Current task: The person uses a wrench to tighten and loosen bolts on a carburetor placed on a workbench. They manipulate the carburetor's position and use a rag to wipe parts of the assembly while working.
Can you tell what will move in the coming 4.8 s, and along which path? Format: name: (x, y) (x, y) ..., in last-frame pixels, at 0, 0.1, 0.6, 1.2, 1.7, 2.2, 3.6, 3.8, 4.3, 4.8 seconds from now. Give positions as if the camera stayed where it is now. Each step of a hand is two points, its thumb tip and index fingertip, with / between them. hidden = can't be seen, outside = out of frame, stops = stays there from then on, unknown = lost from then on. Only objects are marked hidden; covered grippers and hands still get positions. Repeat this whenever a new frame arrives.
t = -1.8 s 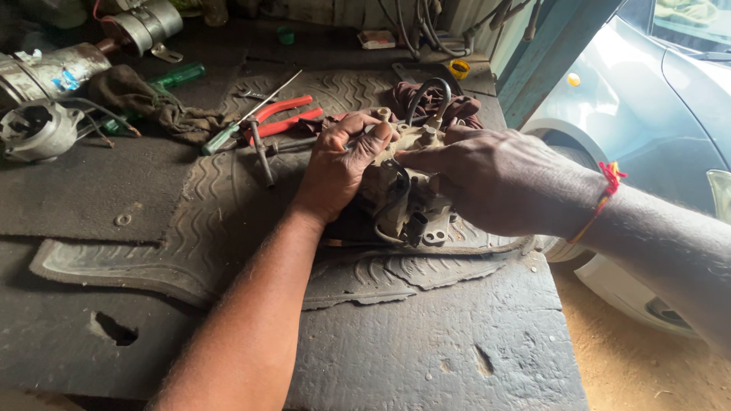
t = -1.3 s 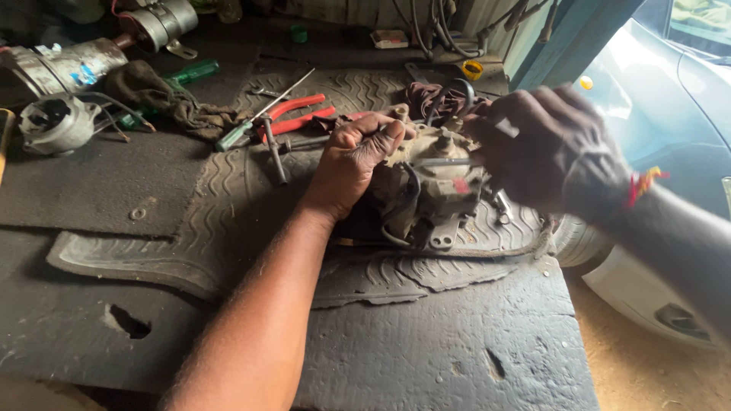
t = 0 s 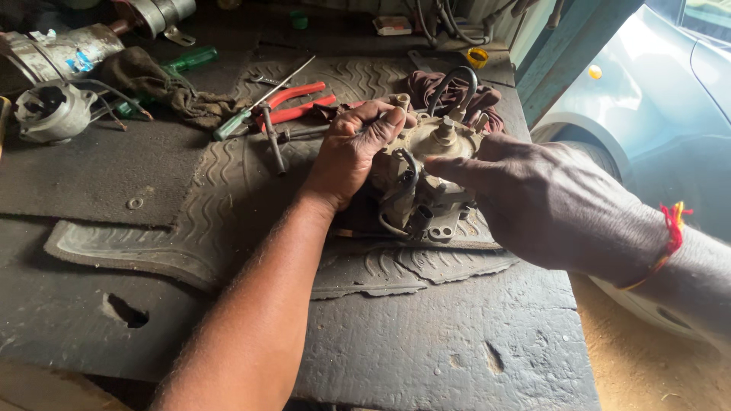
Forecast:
metal carburetor: (428, 174) (428, 174) (426, 174) (432, 172) (434, 173) (437, 175) (437, 177) (443, 176) stops
long silver ring wrench: hidden hidden hidden hidden (526, 280) hidden (541, 288) (550, 278) (572, 255) (551, 258)
left hand: (399, 115)/(410, 126) (401, 113)/(412, 124) (399, 114)/(410, 126) (399, 113)/(410, 125) (401, 114)/(411, 126) (405, 115)/(414, 127) (421, 133)/(416, 127) (426, 137)/(422, 130) stops
right hand: (479, 184)/(425, 160) (466, 194)/(418, 166) (485, 183)/(427, 168) (480, 204)/(439, 177) (464, 232)/(440, 184) (508, 195)/(456, 157) (496, 240)/(486, 199) (505, 219)/(465, 187) (504, 214)/(482, 174) (492, 215)/(493, 187)

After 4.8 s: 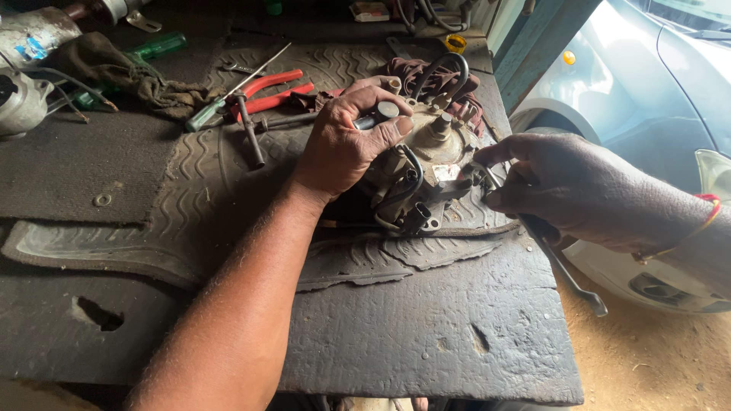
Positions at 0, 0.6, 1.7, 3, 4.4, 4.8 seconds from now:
metal carburetor: (428, 163) (429, 165) (407, 177) (393, 185) (388, 160) (420, 174)
long silver ring wrench: (539, 242) hidden (553, 249) (472, 140) (398, 87) (398, 87)
left hand: (410, 127)/(407, 119) (412, 128)/(408, 119) (384, 126)/(384, 130) (370, 136)/(374, 138) (339, 105)/(344, 76) (431, 157)/(426, 152)
right hand: (480, 202)/(480, 172) (525, 186)/(466, 157) (491, 201)/(466, 165) (487, 114)/(481, 98) (414, 105)/(421, 101) (415, 94)/(420, 90)

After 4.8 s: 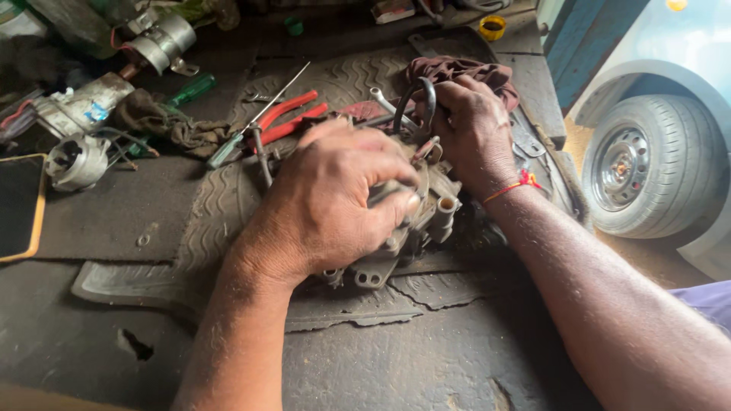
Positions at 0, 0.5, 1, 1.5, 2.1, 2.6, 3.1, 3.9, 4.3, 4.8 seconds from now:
metal carburetor: (405, 211) (408, 213) (412, 215) (413, 217) (410, 220) (409, 225) stops
long dark socket rod: (377, 121) (332, 139) (284, 159) (371, 125) (290, 160) stops
left hand: (411, 195)/(408, 188) (416, 199)/(409, 188) (423, 195)/(418, 183) (424, 195)/(410, 193) (418, 199)/(417, 193) (431, 196)/(395, 190) (424, 193)/(398, 192) (431, 193)/(398, 193) (407, 194)/(415, 191) (408, 189)/(410, 178)
right hand: (425, 104)/(431, 98) (434, 94)/(435, 112) (430, 90)/(434, 114) (426, 95)/(430, 113) (427, 96)/(429, 117) (421, 99)/(426, 114) (422, 96)/(425, 110) (420, 97)/(422, 110) (421, 99)/(427, 117) (422, 99)/(428, 116)

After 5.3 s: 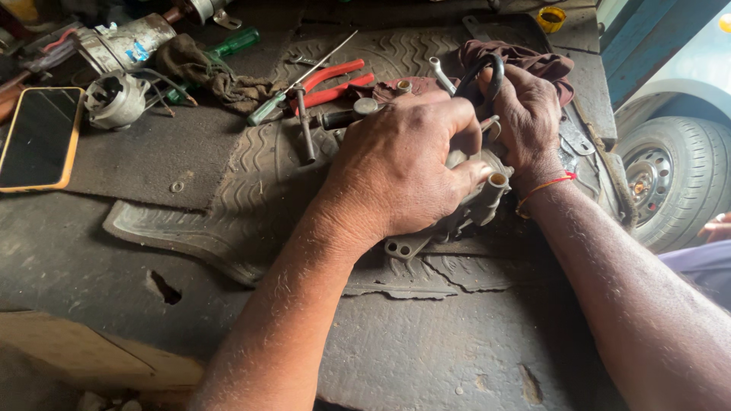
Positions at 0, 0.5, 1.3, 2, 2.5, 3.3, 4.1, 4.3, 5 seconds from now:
metal carburetor: (459, 196) (461, 197) (467, 196) (467, 196) (437, 173) (437, 173) (437, 173) (437, 173) (377, 181)
long dark socket rod: (339, 119) (340, 118) (339, 118) (340, 118) (433, 94) (426, 93) (430, 93) (428, 90) (421, 95)
maroon rag: (525, 60) (525, 60) (525, 60) (525, 60) (525, 60) (525, 60) (525, 60) (525, 60) (515, 92)
left hand: (494, 167)/(465, 149) (488, 170)/(465, 155) (484, 171)/(463, 159) (480, 167)/(469, 158) (408, 105)/(421, 70) (445, 220)/(451, 202) (358, 125)/(354, 108) (333, 107)/(331, 85) (279, 113)/(295, 102)
right hand: (486, 72)/(482, 85) (492, 67)/(487, 85) (489, 69)/(484, 86) (490, 67)/(483, 82) (486, 67)/(479, 83) (488, 66)/(483, 87) (507, 63)/(500, 62) (502, 68)/(484, 57) (556, 65)/(545, 57)

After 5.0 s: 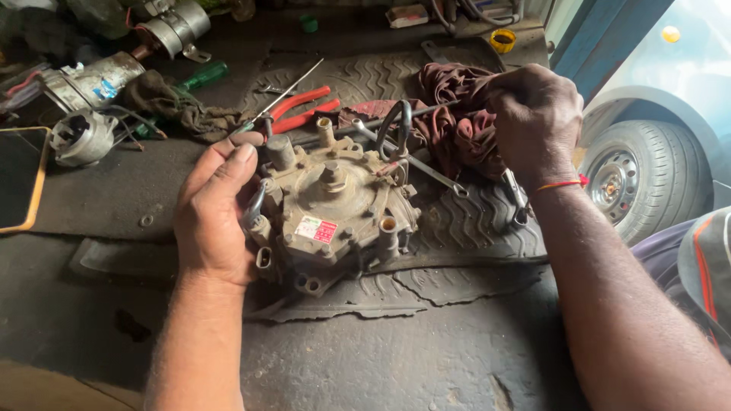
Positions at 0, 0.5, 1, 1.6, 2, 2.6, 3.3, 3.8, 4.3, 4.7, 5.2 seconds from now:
metal carburetor: (331, 208) (335, 210) (328, 214) (308, 197) (329, 199) (335, 204) (322, 199) (329, 214) stops
long silver ring wrench: (413, 162) (376, 144) (473, 59) (377, 275) (308, 380) (219, 371) (387, 301) (400, 261) (216, 286) (204, 268) (198, 233)
long dark socket rod: (383, 122) (349, 133) stops
left hand: (240, 151)/(255, 139) (231, 146)/(262, 141) (201, 142)/(230, 138) (245, 267)/(252, 229) (241, 272)/(256, 249) (261, 268)/(265, 248) (284, 277)/(270, 236) (233, 258)/(248, 226) (164, 326)/(169, 326) (166, 281)/(149, 298) (174, 230)/(140, 246)
right hand: (500, 89)/(489, 82) (410, 168)/(399, 143) (466, 85)/(463, 80) (275, 278)/(265, 272) (270, 377)/(217, 368) outside/(165, 401) (268, 309)/(271, 262) (292, 323)/(300, 206) (407, 103)/(418, 88) (405, 118)/(418, 89) (405, 125)/(411, 95)

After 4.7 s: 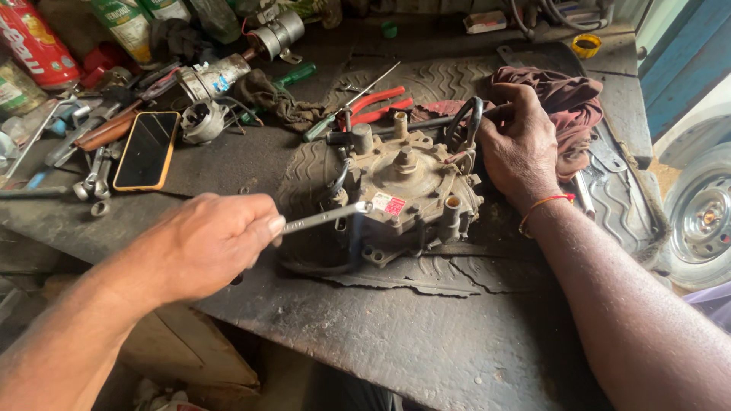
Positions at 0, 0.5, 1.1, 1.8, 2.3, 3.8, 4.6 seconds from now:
long silver ring wrench: (303, 223) (301, 195) (323, 230) hidden hidden hidden hidden
left hand: (283, 222)/(266, 237) (291, 186)/(262, 197) (323, 243)/(315, 234) (336, 196)/(349, 176) (349, 214)/(365, 191) (336, 236)/(384, 200) (342, 241)/(382, 218)
right hand: (481, 116)/(496, 91) (480, 122)/(488, 96) (479, 123)/(482, 100) (475, 124)/(479, 106) (478, 124)/(479, 109) (477, 127)/(478, 118) (476, 126)/(476, 117)

